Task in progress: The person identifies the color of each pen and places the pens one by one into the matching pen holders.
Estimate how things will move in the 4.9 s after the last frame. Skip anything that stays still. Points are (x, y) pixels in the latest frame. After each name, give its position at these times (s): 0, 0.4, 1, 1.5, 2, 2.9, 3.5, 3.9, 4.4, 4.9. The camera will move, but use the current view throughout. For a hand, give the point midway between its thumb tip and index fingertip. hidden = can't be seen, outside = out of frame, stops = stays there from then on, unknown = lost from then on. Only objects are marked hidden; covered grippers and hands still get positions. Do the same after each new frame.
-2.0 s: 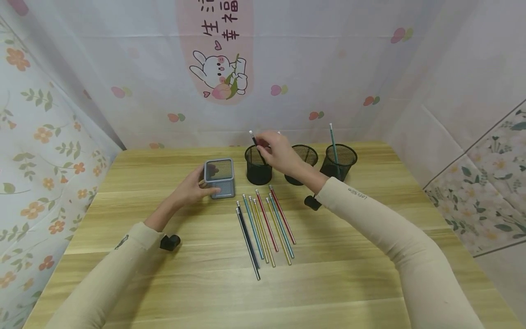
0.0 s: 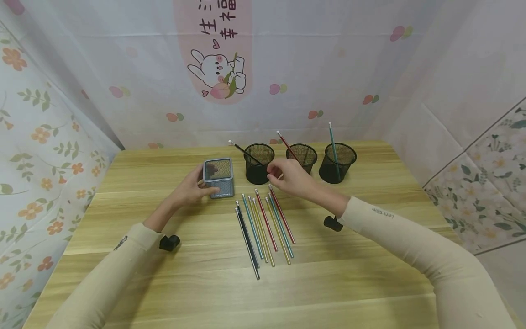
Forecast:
red pencil: (282, 214) (282, 214) (282, 214) (282, 214) (285, 212) (289, 211) (293, 207) (294, 204) (293, 196) (291, 179)
right hand: (271, 176) (275, 183) (280, 193) (280, 200) (284, 204) (287, 205) (290, 201) (290, 198) (289, 189) (288, 173)

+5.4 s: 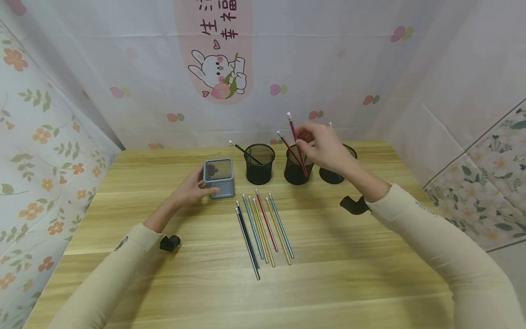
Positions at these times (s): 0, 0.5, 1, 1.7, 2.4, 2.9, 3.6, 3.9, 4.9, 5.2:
red pencil: (298, 146) (303, 138) (299, 148) (295, 157) (295, 158) (291, 154) stops
right hand: (298, 141) (305, 130) (300, 143) (297, 153) (294, 156) (294, 156) (291, 156) (286, 161) (280, 198) (278, 206)

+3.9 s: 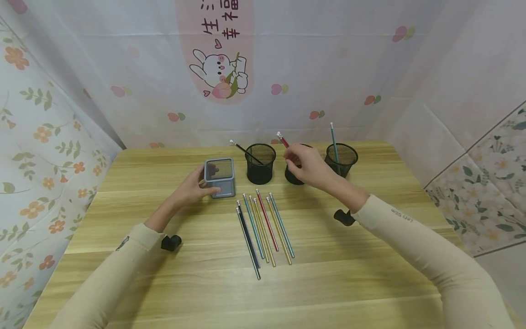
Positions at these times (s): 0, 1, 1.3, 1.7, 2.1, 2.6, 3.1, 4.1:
teal pencil: (282, 225) (282, 225) (282, 225) (287, 223) (287, 224) (288, 224) (290, 222) (297, 217)
right hand: (288, 161) (280, 198) (279, 206) (281, 206) (281, 207) (281, 207) (282, 207) (288, 204)

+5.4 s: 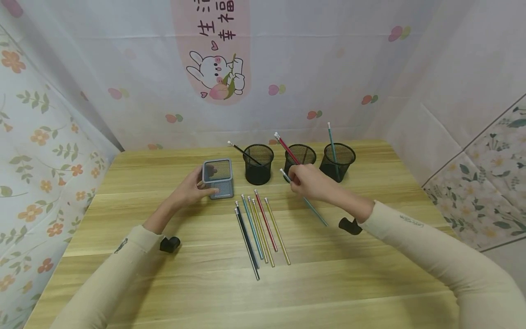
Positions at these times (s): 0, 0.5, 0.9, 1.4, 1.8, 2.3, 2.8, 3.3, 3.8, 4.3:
teal pencil: (303, 197) (309, 177) (318, 151) (334, 132) (338, 126) (338, 135) (333, 147) stops
right hand: (294, 184) (302, 162) (317, 134) (336, 112) (344, 106) (343, 116) (336, 132) (331, 142) stops

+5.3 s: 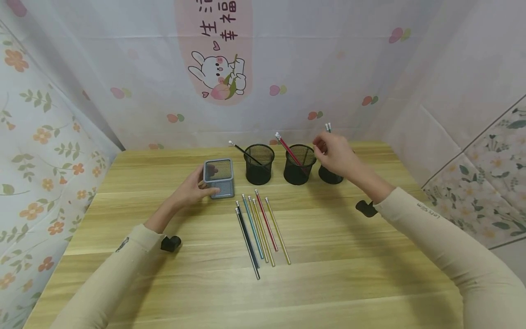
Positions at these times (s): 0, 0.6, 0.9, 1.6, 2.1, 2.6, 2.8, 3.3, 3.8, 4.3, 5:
yellow pencil: (278, 230) (278, 230) (278, 230) (278, 230) (278, 230) (278, 230) (278, 230) (282, 228) (283, 228) (284, 227) (290, 219)
right hand: (317, 146) (304, 158) (299, 166) (288, 182) (282, 197) (276, 214) (277, 215) (279, 215) (280, 216) (280, 216) (283, 207)

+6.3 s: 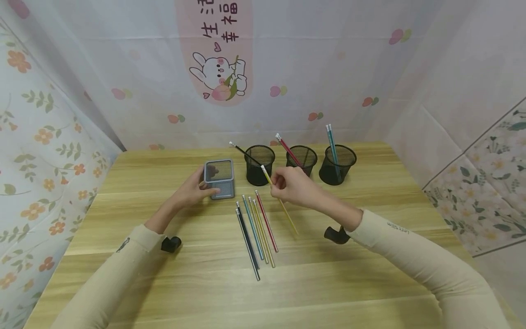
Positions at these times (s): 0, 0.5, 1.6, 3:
yellow pencil: (280, 200) (273, 192) (253, 174) (229, 165)
right hand: (276, 188) (270, 182) (254, 165) (229, 153)

